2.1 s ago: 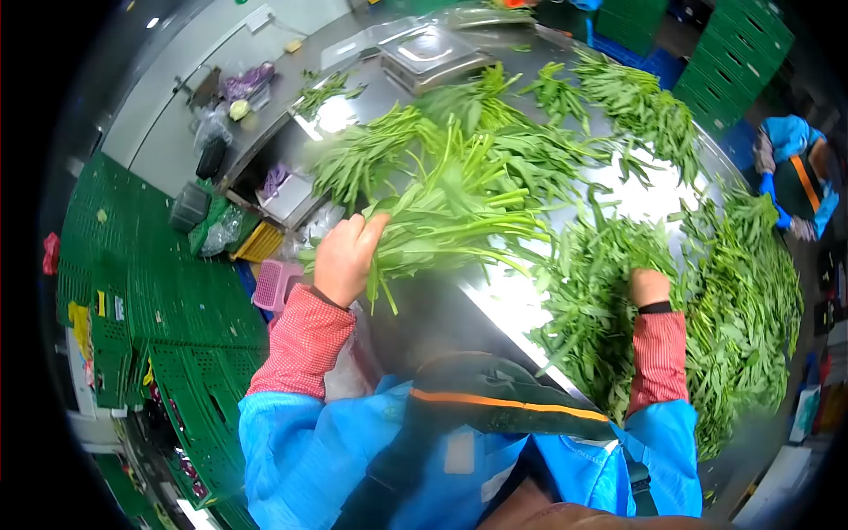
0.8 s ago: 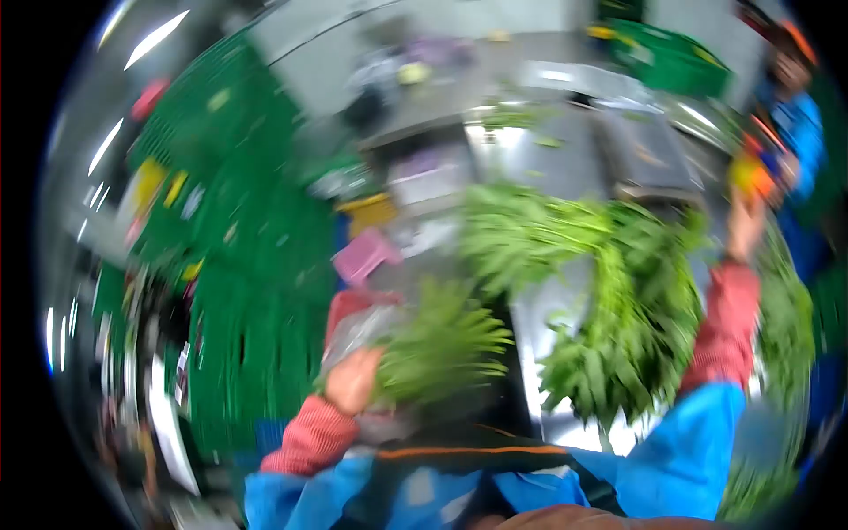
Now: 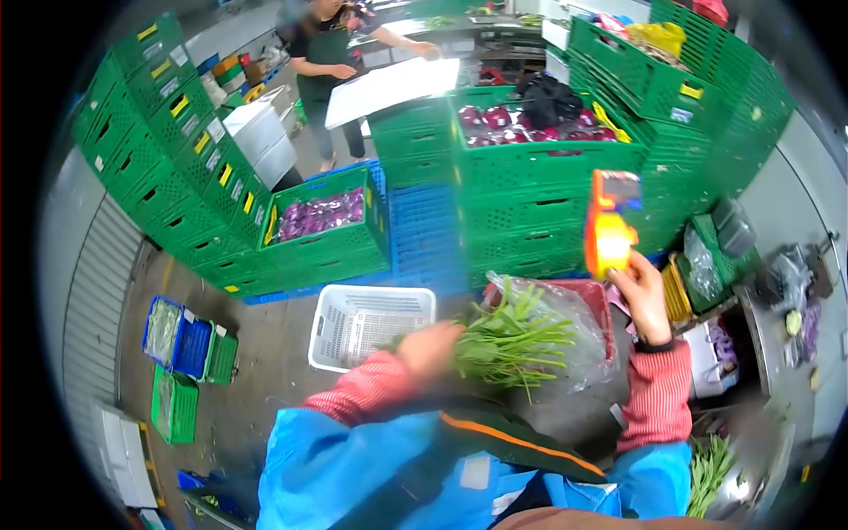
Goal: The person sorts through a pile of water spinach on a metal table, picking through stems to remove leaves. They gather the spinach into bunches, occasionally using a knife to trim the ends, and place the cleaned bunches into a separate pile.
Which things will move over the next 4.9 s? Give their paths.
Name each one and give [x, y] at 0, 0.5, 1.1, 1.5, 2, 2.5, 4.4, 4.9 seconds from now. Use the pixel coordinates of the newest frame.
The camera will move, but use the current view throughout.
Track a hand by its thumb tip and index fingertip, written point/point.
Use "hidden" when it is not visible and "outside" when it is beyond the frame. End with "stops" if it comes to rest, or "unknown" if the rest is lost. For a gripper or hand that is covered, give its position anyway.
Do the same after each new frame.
bunch of water spinach: [504, 342] [412, 328] [397, 331] [377, 356] [378, 360] [416, 282] outside outside
orange and yellow tape dispenser: [611, 225] [374, 133] [340, 122] [320, 114] [305, 83] [305, 83] hidden hidden
left hand: [454, 345]/[464, 328] [374, 354]/[371, 331] [366, 365]/[359, 347] [357, 393]/[344, 376] [359, 399]/[345, 378] [367, 299]/[379, 281] outside outside
right hand: [610, 272]/[612, 251] [421, 152]/[429, 155] [387, 146]/[393, 148] [364, 136]/[367, 136] [358, 134]/[363, 139] [473, 233]/[473, 234] outside outside

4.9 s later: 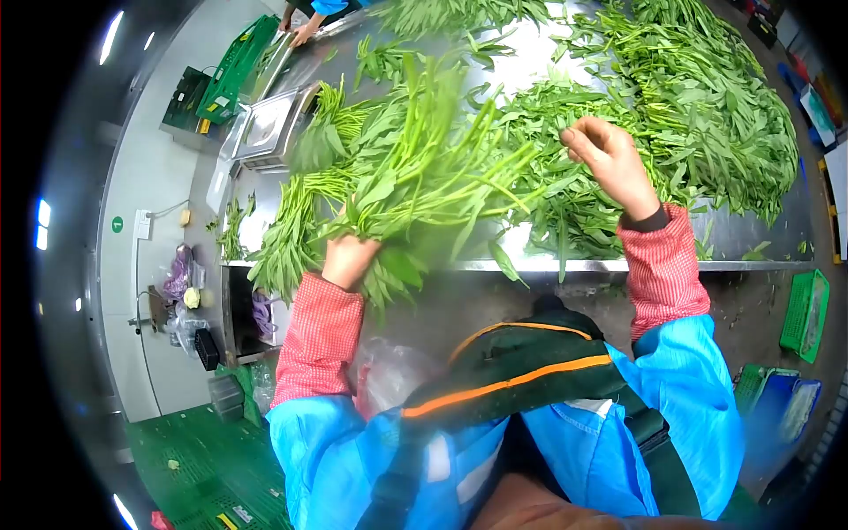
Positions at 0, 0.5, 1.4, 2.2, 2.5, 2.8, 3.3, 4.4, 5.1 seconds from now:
bunch of water spinach: [411, 179] [453, 127] [483, 135] [438, 135] [466, 129] [479, 137] [470, 135] [468, 132] [472, 97]
left hand: [386, 231]/[376, 199] [405, 201]/[406, 185] [427, 205]/[432, 210] [386, 210]/[413, 206] [402, 209]/[425, 212] [429, 217]/[440, 227] [409, 211]/[433, 212] [408, 200]/[426, 209] [391, 144]/[407, 118]
right hand: [563, 139]/[570, 148] [604, 106]/[599, 102] [570, 57]/[566, 61] [558, 97]/[548, 101] [514, 93]/[517, 84] [537, 97]/[531, 92] [555, 96]/[550, 91] [545, 157]/[538, 162] [633, 69]/[626, 91]

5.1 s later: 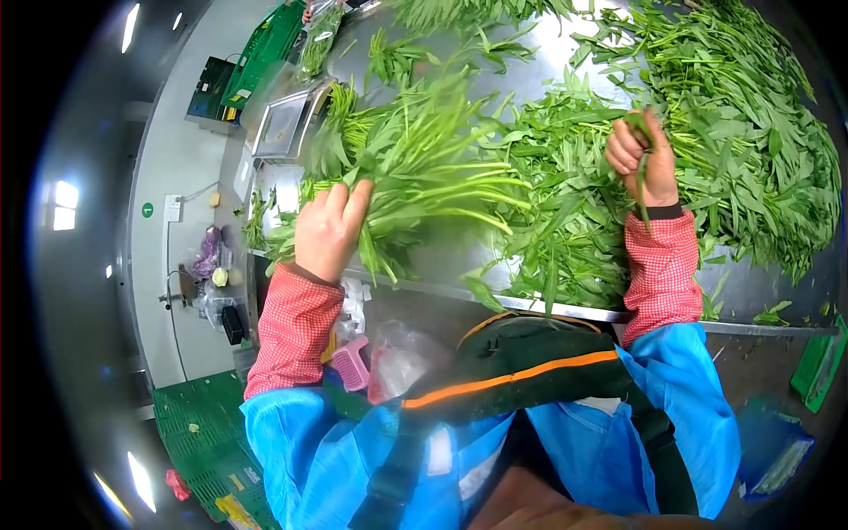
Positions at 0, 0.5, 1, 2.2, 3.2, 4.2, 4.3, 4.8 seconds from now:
bunch of water spinach: [411, 179] [418, 174] [366, 145] [277, 125] [277, 141] stops
bunch of water spinach: hidden hidden hidden hidden hidden [727, 159] [727, 163] [752, 119]
left hand: [353, 208]/[366, 181] [341, 208]/[349, 174] [318, 184]/[317, 159] [281, 145]/[258, 143] [462, 245]/[480, 194] [621, 270]/[631, 235] [620, 271]/[630, 236] [701, 244]/[706, 208]
right hand: [645, 110]/[631, 139] [532, 126]/[531, 128] [410, 152]/[422, 133] [422, 171]/[428, 169] [574, 187]/[587, 171] [725, 179]/[737, 133] [727, 194]/[736, 156] [770, 149]/[782, 110]

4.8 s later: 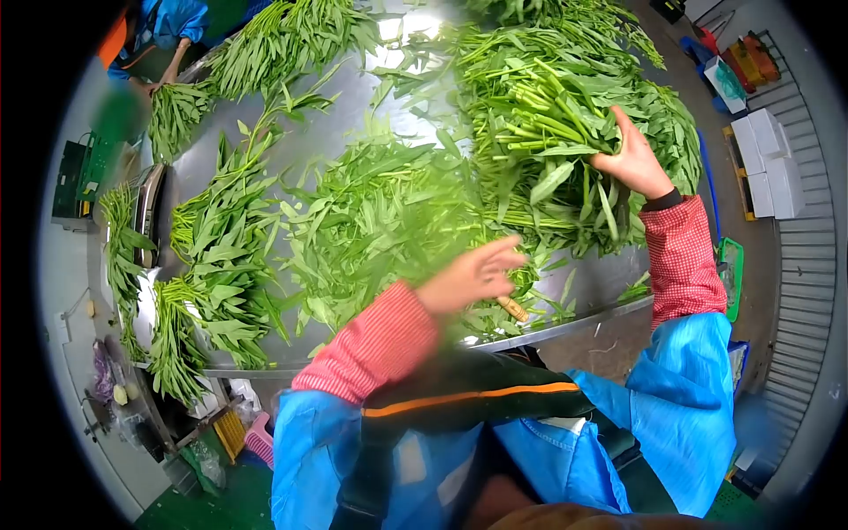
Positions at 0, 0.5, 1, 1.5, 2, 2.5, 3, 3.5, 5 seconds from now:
bunch of water spinach: [570, 126] [555, 179] [468, 220] [268, 205] [338, 221] [344, 235] [332, 253] [240, 241] [317, 222]
knife with wooden handle: [505, 302] [505, 302] [496, 294] [487, 286] [460, 261] [449, 248] [500, 280] hidden hidden
left hand: [514, 287]/[519, 240] [540, 200]/[551, 186] [409, 205]/[456, 187] [348, 210]/[342, 189] [404, 243]/[397, 202] [405, 244]/[395, 228] [339, 226]/[332, 199] [196, 191]/[221, 176] [265, 271]/[258, 230]
right hand: [594, 153]/[611, 105] [546, 214]/[560, 170] [454, 290]/[478, 224] [500, 302]/[507, 296] [469, 293]/[473, 271] [460, 270]/[460, 265] [506, 304]/[516, 278] [292, 299]/[293, 172] [440, 202]/[438, 201]

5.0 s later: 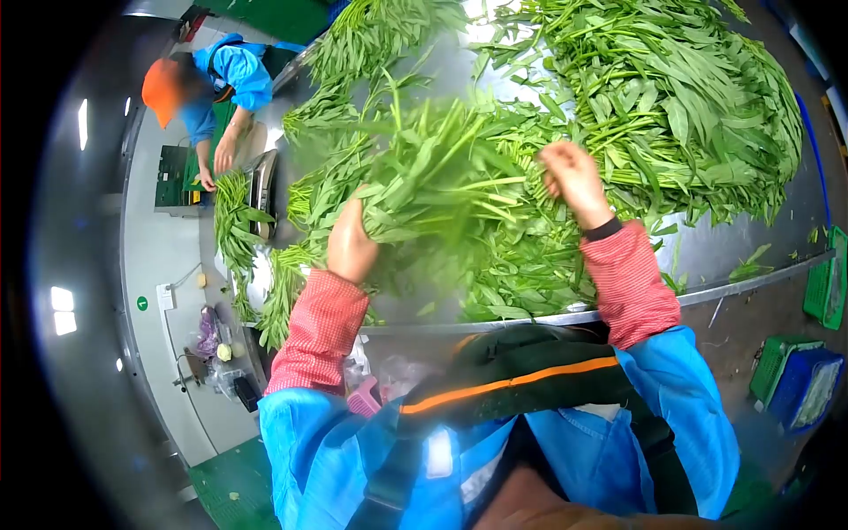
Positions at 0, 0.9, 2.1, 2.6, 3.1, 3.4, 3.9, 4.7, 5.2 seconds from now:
bunch of water spinach: [424, 179] [413, 217] [405, 203] [399, 218] [389, 243] [378, 259] [365, 261] [373, 260] [381, 221]
left hand: [374, 224]/[366, 187] [340, 258]/[345, 225] [355, 249]/[346, 212] [369, 261]/[370, 245] [370, 294]/[379, 296] [363, 309]/[370, 314] [357, 318]/[367, 319] [362, 320]/[378, 302] [359, 271]/[348, 250]
right hand: [541, 156]/[540, 156] [551, 105]/[544, 107] [457, 181]/[451, 154] [480, 147]/[473, 126] [455, 193]/[435, 161] [528, 120]/[518, 117] [489, 130]/[481, 131] [471, 132]/[466, 124] [492, 100]/[497, 95]

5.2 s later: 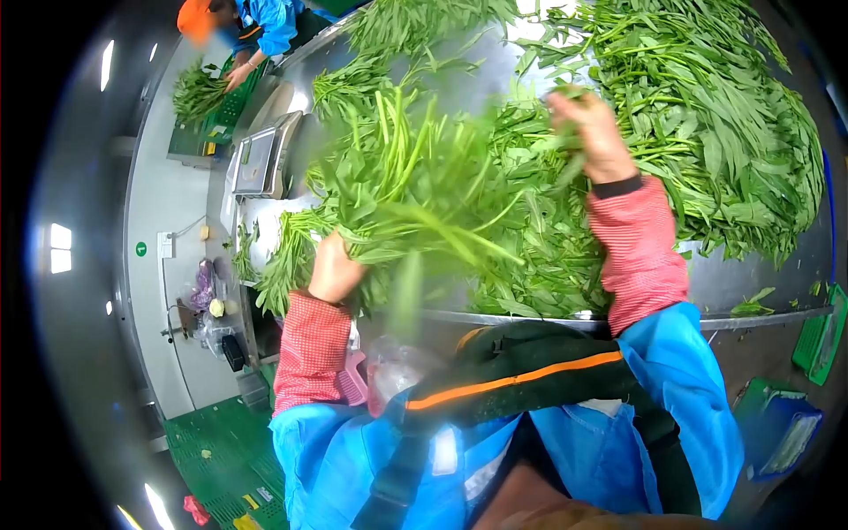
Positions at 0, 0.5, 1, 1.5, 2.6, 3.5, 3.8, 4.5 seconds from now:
bunch of water spinach: [411, 199] [389, 183] [409, 187] [409, 188] [398, 217] [403, 214] [392, 219] [388, 195]
left hand: [381, 246]/[373, 223] [357, 230]/[348, 203] [344, 235]/[351, 202] [356, 218]/[362, 195] [376, 257]/[377, 238] [381, 258]/[380, 237] [374, 263]/[376, 245] [343, 218]/[347, 193]
right hand: [549, 100]/[551, 95] [521, 144]/[531, 124] [489, 171]/[482, 166] [451, 206]/[449, 185] [511, 162]/[505, 170] [471, 181]/[483, 174] [527, 141]/[525, 157] [518, 144]/[523, 158]

